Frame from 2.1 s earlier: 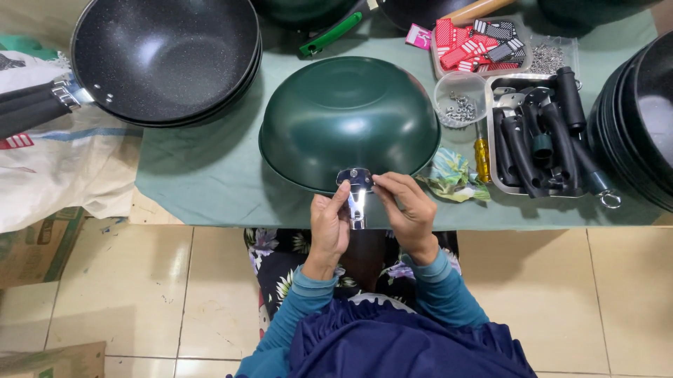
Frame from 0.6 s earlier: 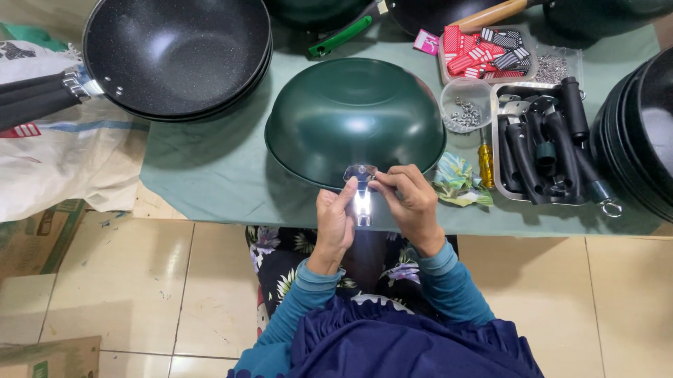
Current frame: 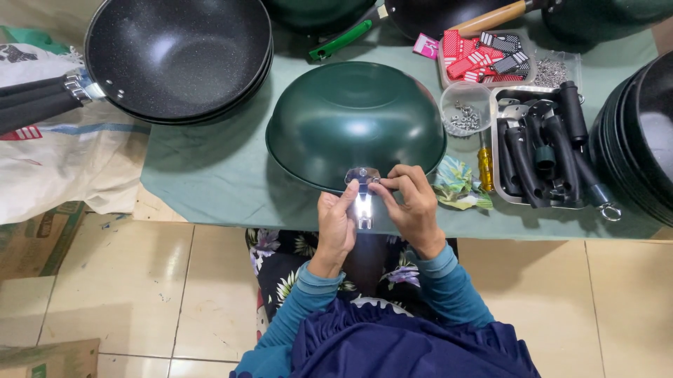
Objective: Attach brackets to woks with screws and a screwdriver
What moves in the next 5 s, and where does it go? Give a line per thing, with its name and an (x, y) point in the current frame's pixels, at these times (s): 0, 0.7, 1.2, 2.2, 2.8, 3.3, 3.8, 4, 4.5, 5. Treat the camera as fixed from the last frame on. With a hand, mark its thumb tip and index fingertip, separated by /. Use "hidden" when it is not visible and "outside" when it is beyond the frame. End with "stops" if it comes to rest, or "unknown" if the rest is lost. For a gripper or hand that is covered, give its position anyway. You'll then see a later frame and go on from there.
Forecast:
green wok with black interior: (355, 128) (356, 126) (356, 127) (356, 125) (355, 126) (360, 125) (366, 118) stops
left hand: (358, 186)/(352, 171) (359, 183)/(352, 168) (356, 183)/(350, 167) (360, 182)/(350, 166) (356, 190)/(348, 187) (359, 201)/(334, 192) (394, 157)/(400, 142) (446, 117)/(457, 112) (443, 116)/(441, 117) (443, 111)/(439, 110)
right hand: (372, 184)/(383, 180) (409, 191)/(384, 198) (394, 182)/(382, 173) (375, 181)/(378, 178) (368, 194)/(369, 191) (370, 197)/(371, 193) (445, 156)/(447, 152) (471, 126)/(472, 125) (465, 116)/(461, 122) (462, 115)/(457, 122)

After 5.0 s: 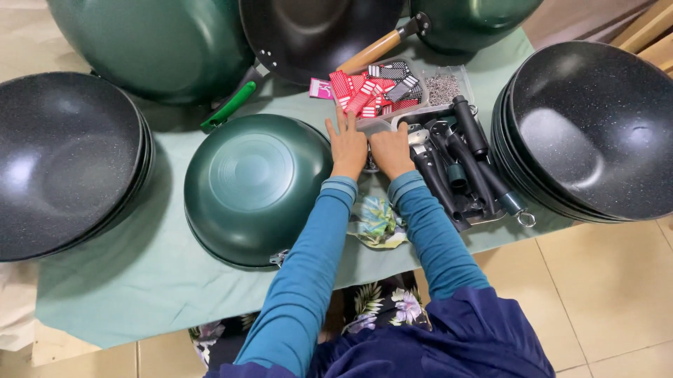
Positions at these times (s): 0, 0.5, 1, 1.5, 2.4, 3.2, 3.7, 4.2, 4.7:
green wok with black interior: (260, 189) (260, 189) (260, 189) (260, 189) (270, 189) (276, 201) (273, 204) stops
shiny metal handle bracket: (280, 258) (280, 258) (280, 258) (280, 258) (280, 258) (303, 283) (302, 281) (300, 279) (297, 281)
small silver screw: hidden hidden hidden (326, 188) (342, 256) hidden hidden hidden hidden
left hand: (360, 139)/(357, 138) (359, 143)/(356, 138) (347, 157)/(339, 153) (286, 214)/(284, 212) (297, 246)/(296, 246) (300, 262)/(294, 261) (299, 261)/(292, 261) (295, 259)/(287, 258) (291, 259)/(284, 258)
right hand: (379, 139)/(376, 146) (377, 140)/(375, 146) (354, 147)/(357, 143) (327, 189)/(330, 186) (345, 247)/(347, 246) (319, 250)/(320, 236) (316, 244)/(316, 229) (309, 244)/(310, 237) (316, 241)/(317, 243)

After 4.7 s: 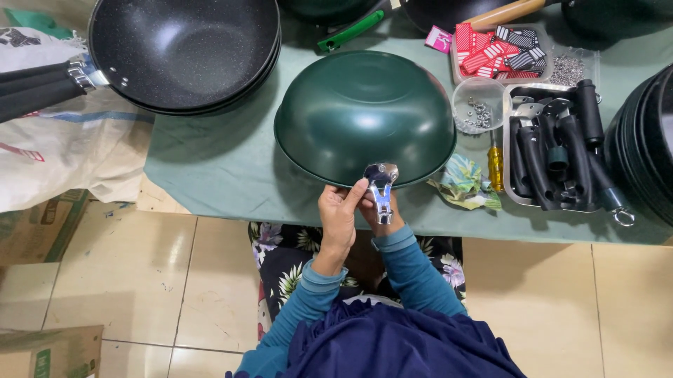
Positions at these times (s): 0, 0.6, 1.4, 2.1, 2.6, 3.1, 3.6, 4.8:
green wok with black interior: (365, 121) (365, 120) (363, 118) (358, 116) (356, 116) (351, 114) (343, 115) (337, 117)
shiny metal handle bracket: (382, 189) (382, 188) (377, 186) (373, 187) (375, 186) (369, 192) (368, 196) (365, 184)
small silver nut: hidden hidden hidden hidden (416, 182) hidden hidden (361, 168)
left hand: (365, 180)/(357, 179) (366, 178)/(356, 177) (362, 175)/(352, 175) (359, 176)/(346, 174) (360, 175)/(347, 171) (352, 179)/(346, 176) stops
right hand: (373, 186)/(375, 186) (380, 183)/(379, 185) (371, 184)/(369, 179) (404, 178)/(409, 179) (410, 183)/(422, 185) (356, 172)/(357, 169) (351, 172)/(354, 166) (387, 172)/(369, 183)

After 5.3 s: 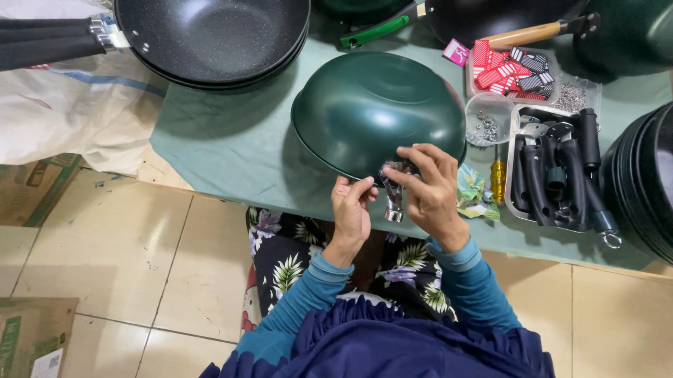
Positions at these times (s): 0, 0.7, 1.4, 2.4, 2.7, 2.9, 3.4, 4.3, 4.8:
green wok with black interior: (379, 118) (381, 119) (385, 119) (389, 128) (407, 135) (422, 136) (415, 129) (377, 130) (393, 133)
shiny metal handle bracket: (393, 189) (394, 194) (397, 196) (386, 204) (390, 212) (388, 211) (341, 182) (270, 128) (290, 113)
small silver nut: (384, 171) hidden hidden (371, 193) (373, 199) (368, 195) hidden hidden hidden
left hand: (371, 179)/(365, 175) (372, 179)/(366, 176) (373, 179)/(366, 176) (325, 193)/(298, 166) (318, 182)/(315, 137) (328, 170)/(321, 129) (319, 170)/(286, 125) (325, 194)/(315, 195) (323, 173)/(342, 192)
right hand: (418, 172)/(384, 175) (387, 172)/(384, 173) (385, 176)/(390, 169) (441, 182)/(430, 186) (456, 192)/(445, 203) (468, 193)/(453, 204) (471, 158)/(455, 155) (451, 169)/(458, 155) (468, 182)/(463, 172)

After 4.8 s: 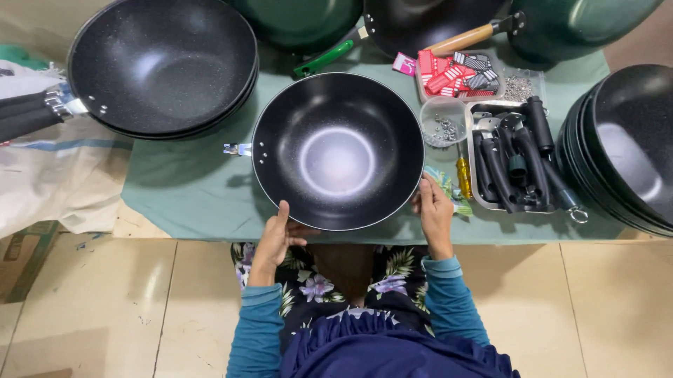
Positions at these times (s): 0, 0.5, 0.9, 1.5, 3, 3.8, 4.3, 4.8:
green wok with black interior: (338, 151) (344, 156) (344, 156) (344, 156) (344, 156) (352, 153) stops
yellow-handled screwdriver: (463, 170) (463, 170) (463, 170) (455, 176) (400, 152) (319, 149) stops
left hand: (285, 199)/(309, 213) (430, 236)/(439, 217) (457, 185)/(455, 175) (459, 187)/(444, 191) (249, 172)/(242, 170) (265, 152)/(265, 154) stops
right hand: (425, 183)/(420, 175) (468, 217)/(475, 204) (464, 215)/(470, 204) (441, 220)/(452, 211) (408, 192)/(414, 162) (343, 163)/(333, 143) stops

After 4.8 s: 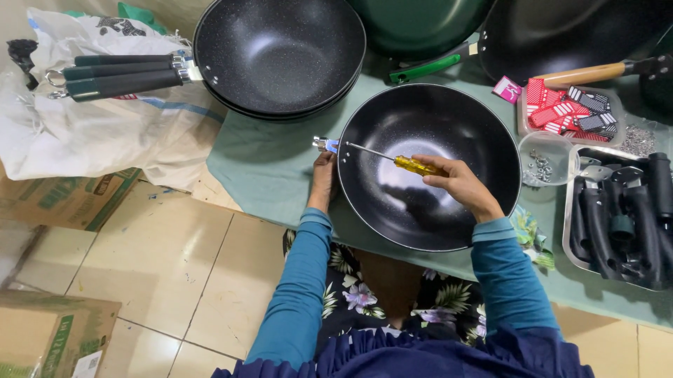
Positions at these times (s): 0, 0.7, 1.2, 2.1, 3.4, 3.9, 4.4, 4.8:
right hand: (421, 180)/(413, 158) (427, 164)/(427, 139) (435, 164)/(431, 138) (439, 155)/(442, 132) (441, 151)/(441, 141) (439, 151)/(434, 145) (438, 157)/(439, 137) (441, 151)/(438, 140)

